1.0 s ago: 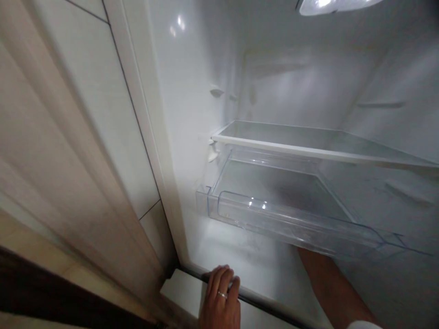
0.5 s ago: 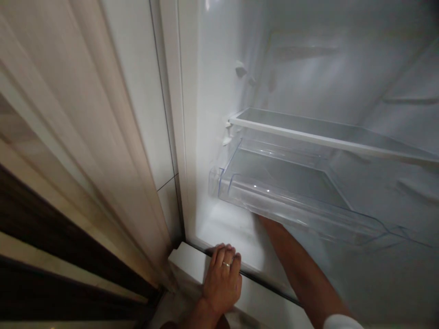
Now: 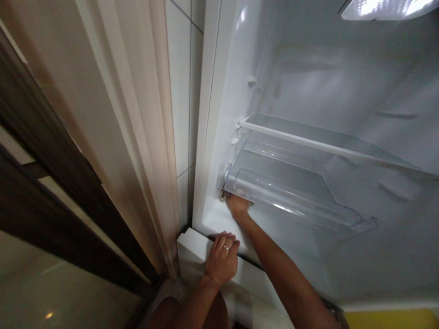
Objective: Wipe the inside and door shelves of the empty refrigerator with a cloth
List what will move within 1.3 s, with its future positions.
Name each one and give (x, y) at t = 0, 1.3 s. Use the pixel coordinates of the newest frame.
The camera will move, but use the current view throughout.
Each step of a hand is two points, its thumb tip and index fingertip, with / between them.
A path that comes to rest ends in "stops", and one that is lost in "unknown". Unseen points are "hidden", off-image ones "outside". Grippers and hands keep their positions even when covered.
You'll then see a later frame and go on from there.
gray and cream patterned cloth: (225, 196) (230, 231)
left hand: (232, 251)/(240, 243) (229, 242)/(230, 234)
right hand: (228, 194)/(230, 193) (239, 242)/(235, 222)

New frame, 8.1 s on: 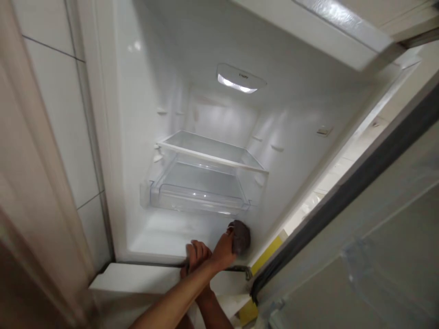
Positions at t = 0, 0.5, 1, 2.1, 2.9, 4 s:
gray and cream patterned cloth: (239, 237) (205, 251) (145, 276) outside outside outside

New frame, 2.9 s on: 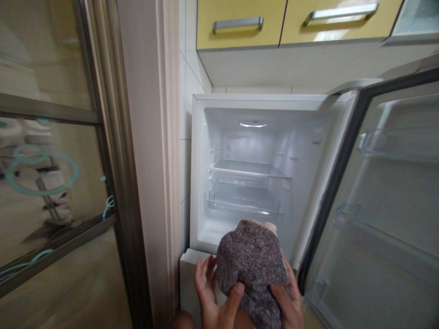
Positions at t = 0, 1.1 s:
gray and cream patterned cloth: (252, 268) (234, 261)
right hand: (271, 274)/(277, 252) (246, 253)/(233, 242)

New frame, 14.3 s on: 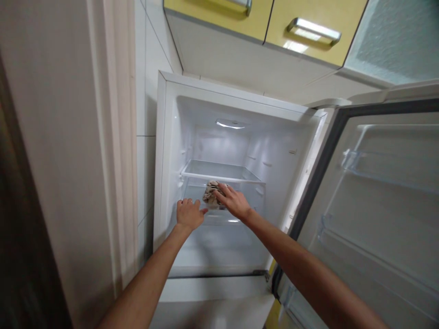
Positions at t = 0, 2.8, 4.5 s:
gray and cream patterned cloth: (213, 195) (195, 185) hidden
right hand: (221, 198)/(213, 193) (205, 172)/(202, 171) unknown

